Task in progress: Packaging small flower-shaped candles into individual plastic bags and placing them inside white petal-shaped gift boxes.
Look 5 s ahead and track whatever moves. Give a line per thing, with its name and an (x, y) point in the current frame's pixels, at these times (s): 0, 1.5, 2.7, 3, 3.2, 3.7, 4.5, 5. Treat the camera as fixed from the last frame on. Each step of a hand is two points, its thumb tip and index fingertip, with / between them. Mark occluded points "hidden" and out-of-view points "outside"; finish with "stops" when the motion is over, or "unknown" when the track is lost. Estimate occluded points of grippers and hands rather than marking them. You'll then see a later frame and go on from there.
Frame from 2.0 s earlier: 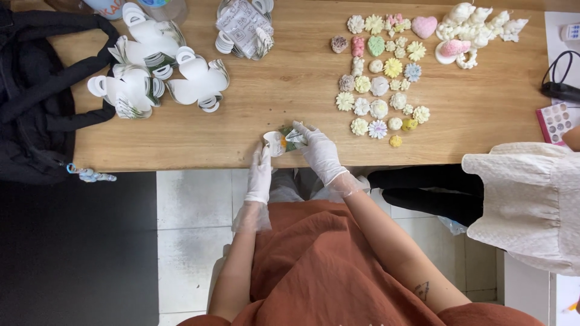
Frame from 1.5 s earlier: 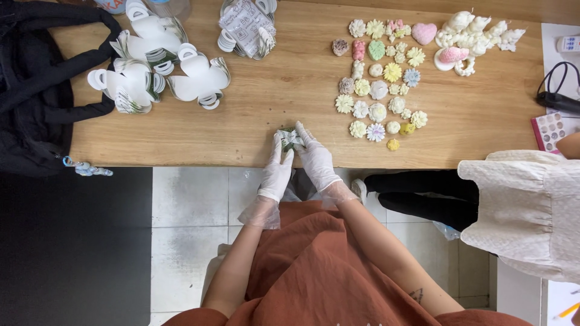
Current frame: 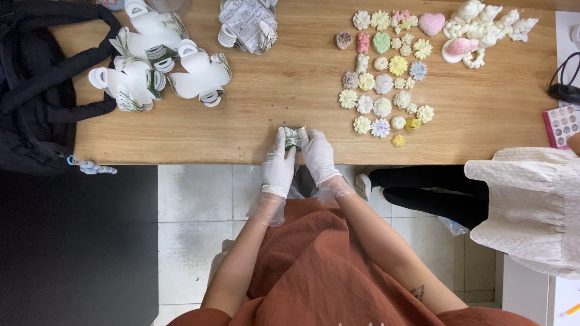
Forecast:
green and white folded gift box: (293, 139) (286, 140) (283, 133) (288, 111) (303, 104) (248, 113) outside hidden
left hand: (296, 148)/(281, 127) (269, 168)/(260, 161) (270, 176)/(265, 173) (261, 169)/(254, 168) (267, 155)/(257, 150) (223, 146)/(232, 143) outside unknown
right hand: (301, 130)/(306, 139) (290, 135)/(298, 127) (287, 134)/(291, 129) (300, 111)/(305, 109) (314, 100)/(318, 100) (257, 100)/(261, 102) outside unknown

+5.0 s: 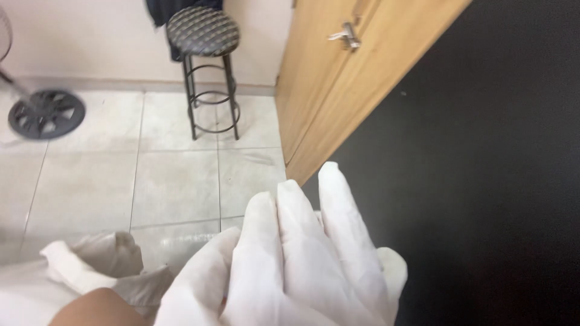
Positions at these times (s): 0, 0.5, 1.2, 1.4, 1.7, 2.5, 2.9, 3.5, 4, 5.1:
right hand: (248, 236)/(249, 207) (173, 109)/(175, 104) outside outside outside outside outside outside unknown

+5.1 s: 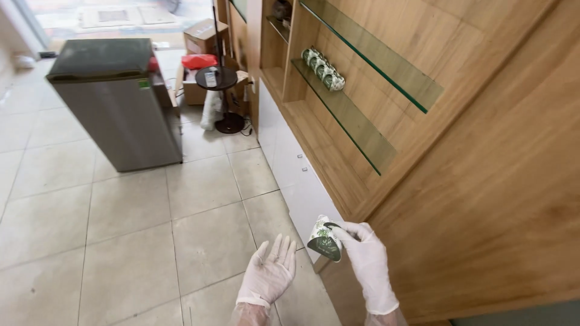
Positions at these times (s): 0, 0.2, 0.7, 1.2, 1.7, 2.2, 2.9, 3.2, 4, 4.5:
green and white folded gift box: (325, 239) (325, 190) (336, 105) (340, 92) (341, 93) (342, 88) (340, 85) (343, 85) (343, 85) hidden
left hand: (266, 246)/(282, 238) (269, 215)/(283, 211) (293, 116)/(304, 117) (324, 88)/(337, 99) (324, 79)/(334, 93) (325, 76)/(338, 90) (323, 77)/(335, 90) (321, 70)/(333, 85) (338, 138)/(338, 159) (343, 258)/(332, 280)
right hand: (336, 230)/(335, 225) (332, 180)/(332, 178) (340, 98)/(341, 98) (345, 85)/(347, 87) (345, 89)/(348, 88) (345, 81)/(349, 83) (345, 78)/(349, 79) (352, 84)/(356, 85) (335, 181)/(341, 188) outside

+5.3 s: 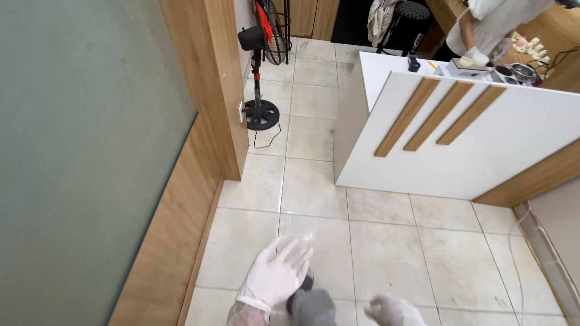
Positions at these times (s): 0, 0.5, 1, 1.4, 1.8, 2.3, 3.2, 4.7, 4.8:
left hand: (278, 241)/(298, 235) (241, 156)/(248, 152) (281, 80)/(287, 76) (303, 32)/(308, 29) (291, 22)/(295, 19) outside outside outside outside
right hand: (366, 308)/(374, 304) (340, 162)/(345, 162) (325, 111)/(328, 112) (357, 75)/(358, 80) outside/(346, 3) outside outside outside outside

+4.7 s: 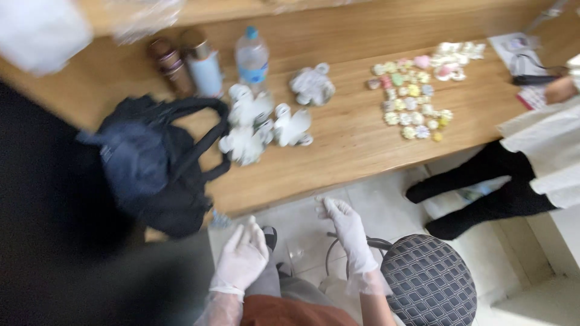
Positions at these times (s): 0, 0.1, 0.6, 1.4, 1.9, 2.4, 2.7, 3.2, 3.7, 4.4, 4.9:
unfolded petal-shaped box blank: (292, 126) (292, 126) (290, 124) (298, 121) (353, 113) (353, 135) (349, 140) (291, 127) stops
small clear printed plastic bag: hidden hidden hidden hidden hidden hidden hidden hidden hidden (319, 85) (354, 75)
left hand: (240, 226)/(250, 220) (260, 211)/(268, 206) (263, 168)/(269, 164) (265, 148)/(269, 143) (327, 163)/(328, 156) (334, 140)/(329, 146) (344, 132)/(342, 139) (292, 128)/(293, 137) (300, 143)/(289, 162) (305, 137)/(292, 154) (340, 87)/(331, 89)
right hand: (326, 200)/(318, 202) (327, 192)/(319, 193) (289, 130)/(290, 123) (322, 103)/(320, 107) (363, 117)/(361, 117) (369, 120)/(368, 113) (367, 117)/(370, 119) (341, 92)/(341, 97) (319, 92)/(316, 85) (318, 75)/(321, 68) (380, 68)/(372, 70)

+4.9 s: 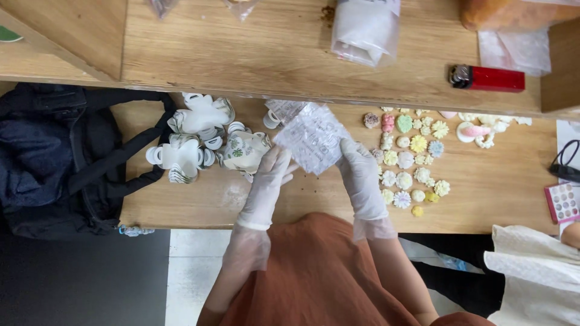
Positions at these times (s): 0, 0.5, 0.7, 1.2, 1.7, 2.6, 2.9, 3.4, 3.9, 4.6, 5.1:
small clear printed plastic bag: (313, 138) (288, 106) (286, 106) (318, 119) (317, 167) (327, 172) (320, 169) (346, 156) (320, 165) (334, 165) (361, 169)
left hand: (286, 152)/(285, 139) (268, 183)/(262, 173) (259, 194)/(257, 183) (291, 163)/(282, 153) (309, 169)/(314, 158) (349, 194)/(309, 153) (325, 181)/(300, 147) (298, 155)/(312, 148) (316, 158)/(307, 128) (327, 174)/(318, 135) (370, 189)/(342, 149)
right hand: (348, 141)/(339, 138) (302, 116)/(300, 112) (292, 120)/(285, 116) (346, 108)/(337, 102) (349, 174)/(375, 142) (338, 179)/(339, 165) (333, 182)/(335, 169) (334, 190)/(325, 178) (328, 175)/(343, 160) (347, 167)/(354, 161) (368, 183)/(375, 180)

